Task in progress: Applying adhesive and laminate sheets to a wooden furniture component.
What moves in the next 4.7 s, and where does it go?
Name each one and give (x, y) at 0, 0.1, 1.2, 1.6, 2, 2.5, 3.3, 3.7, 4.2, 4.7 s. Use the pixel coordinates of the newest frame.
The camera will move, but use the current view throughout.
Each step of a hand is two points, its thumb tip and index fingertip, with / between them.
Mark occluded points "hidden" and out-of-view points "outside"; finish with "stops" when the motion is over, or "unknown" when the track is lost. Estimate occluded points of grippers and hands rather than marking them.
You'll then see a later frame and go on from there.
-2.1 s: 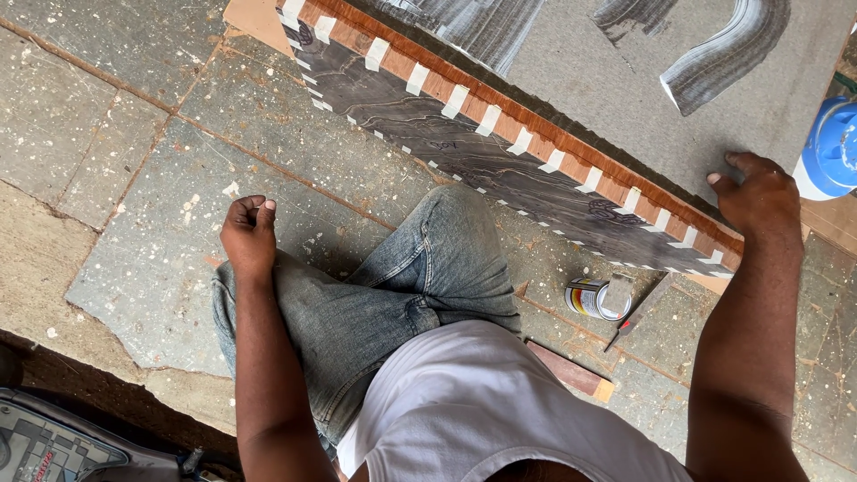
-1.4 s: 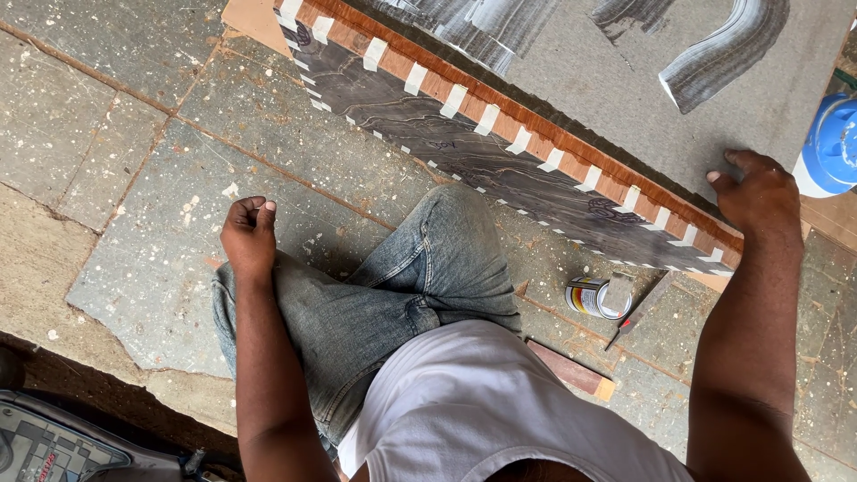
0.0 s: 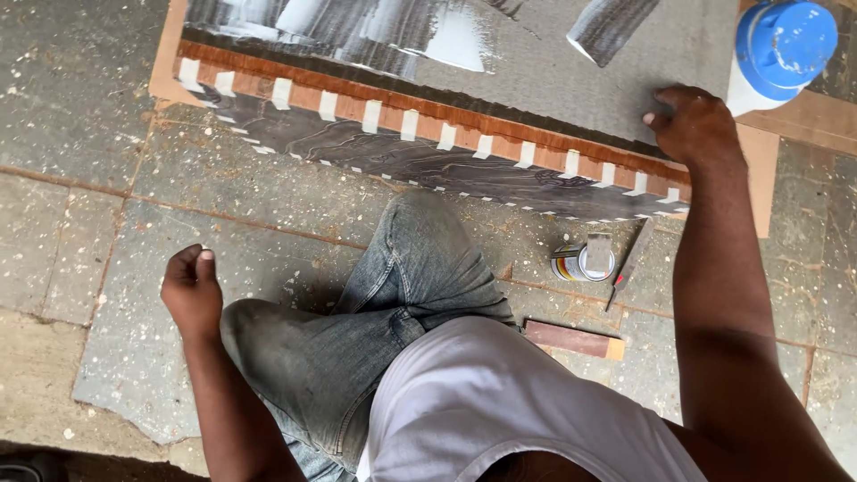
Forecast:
left hand: (210, 253)/(203, 249) (191, 268)/(190, 267) (200, 270)/(202, 273) stops

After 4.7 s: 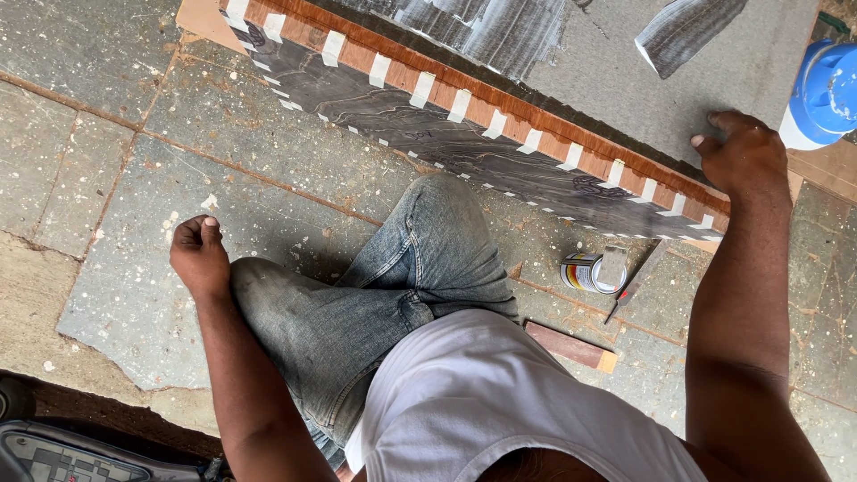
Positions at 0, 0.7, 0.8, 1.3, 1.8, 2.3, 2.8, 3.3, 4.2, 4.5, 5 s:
right hand: (693, 140)/(714, 120) (696, 140)/(716, 119) (698, 141)/(717, 119) (700, 142)/(720, 120) (701, 141)/(722, 119) (704, 141)/(723, 119) (703, 140)/(724, 119) (702, 138)/(723, 117) (699, 140)/(720, 119) (700, 141)/(718, 120) (712, 122)/(719, 107)

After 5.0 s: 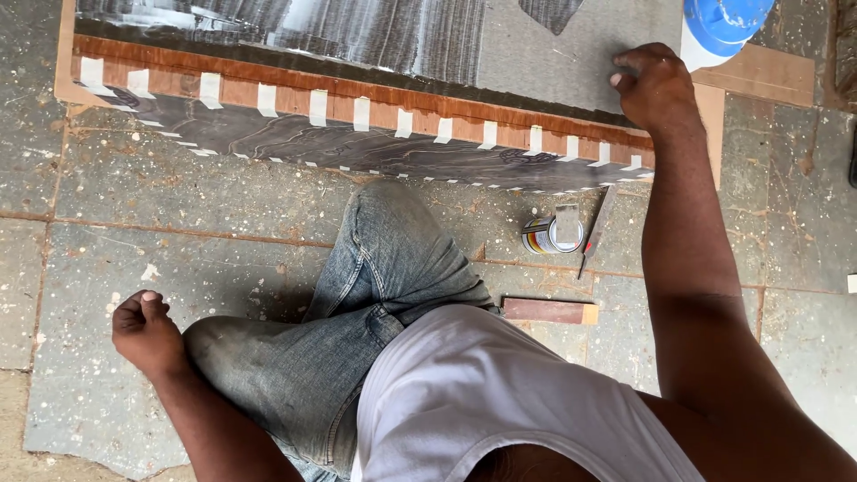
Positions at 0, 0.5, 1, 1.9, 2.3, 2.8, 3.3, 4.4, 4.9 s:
grey laminate sheet coated with glue: (408, 33) (408, 33) (417, 21) (416, 3) outside outside outside (377, 2) outside
left hand: (151, 295)/(153, 299) (150, 295)/(152, 299) (153, 268)/(153, 266) (49, 24)/(94, 20) (53, 20)/(89, 16) (59, 21)/(93, 22) (58, 13)/(92, 17) (73, 19)/(100, 32) (57, 12)/(90, 28)
right hand: (614, 79)/(617, 63) (495, 117)/(490, 110) (690, 84)/(702, 78) (660, 109)/(682, 89) (657, 107)/(677, 90) (656, 106)/(678, 90) (656, 102)/(676, 85) (369, 119)/(363, 79) (286, 109)/(277, 62)

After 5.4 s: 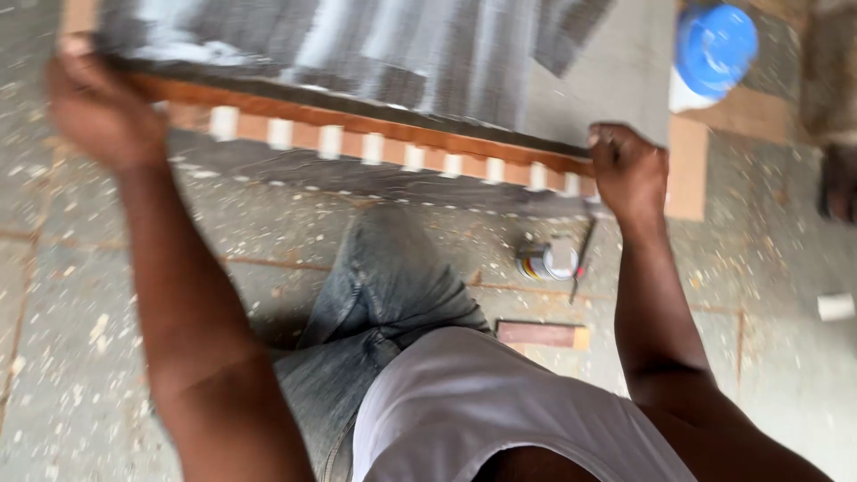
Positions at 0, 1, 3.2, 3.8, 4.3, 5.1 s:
grey laminate sheet coated with glue: (408, 54) (446, 63) (473, 59) (430, 65) (358, 32) (394, 28)
left hand: (71, 47)/(93, 53) (74, 62)/(95, 85) (102, 69)/(116, 79) (72, 58)/(96, 59) unknown
right hand: (595, 141)/(593, 130) (642, 115)/(660, 106) (662, 114)/(679, 106) (649, 116)/(668, 104) (633, 113)/(649, 100) (646, 129)/(648, 132)

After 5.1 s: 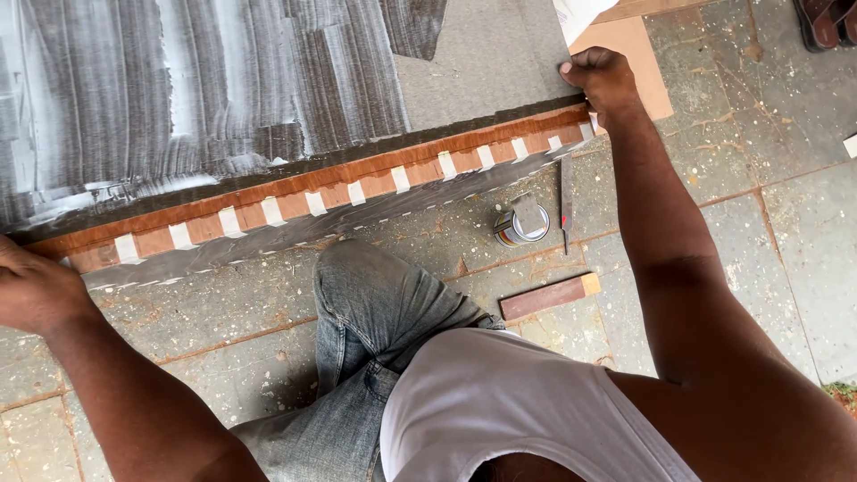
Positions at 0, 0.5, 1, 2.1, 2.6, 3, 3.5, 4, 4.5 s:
grey laminate sheet coated with glue: (268, 78) (344, 93) (347, 90) (276, 96) (282, 93) (278, 93) (259, 112) (255, 106) (261, 97)
left hand: outside/(35, 269) outside/(5, 206) outside/(13, 211) unknown
right hand: (560, 67)/(565, 69) (576, 84)/(581, 75) (585, 90)/(588, 80) (579, 72)/(568, 77) (605, 96)/(583, 97) (617, 103)/(582, 112) (619, 102)/(584, 113) (603, 97)/(576, 93) (612, 95)/(575, 100)

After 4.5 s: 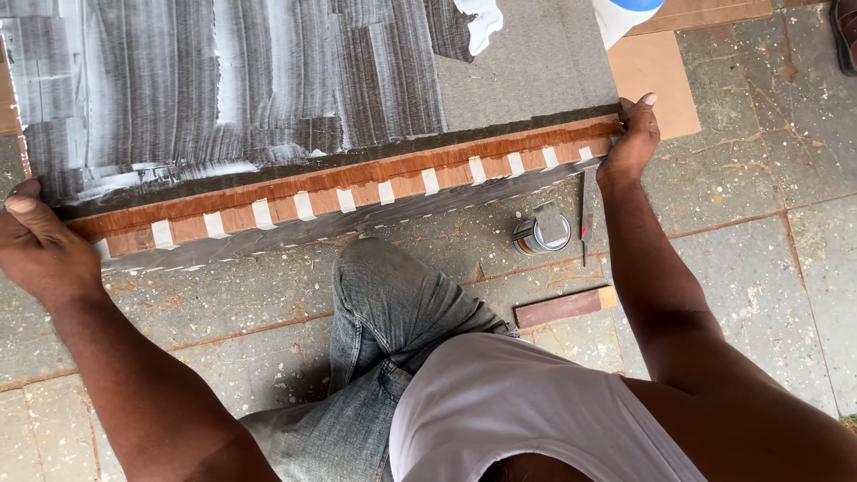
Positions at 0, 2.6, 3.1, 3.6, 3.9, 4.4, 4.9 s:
grey laminate sheet coated with glue: (308, 74) (235, 36) (244, 33) (269, 32) (289, 42) (312, 101) (327, 112)
left hand: (19, 210)/(38, 193) outside outside outside/(7, 181) (8, 243)/(16, 233) (26, 235)/(52, 219) (30, 238)/(55, 220)

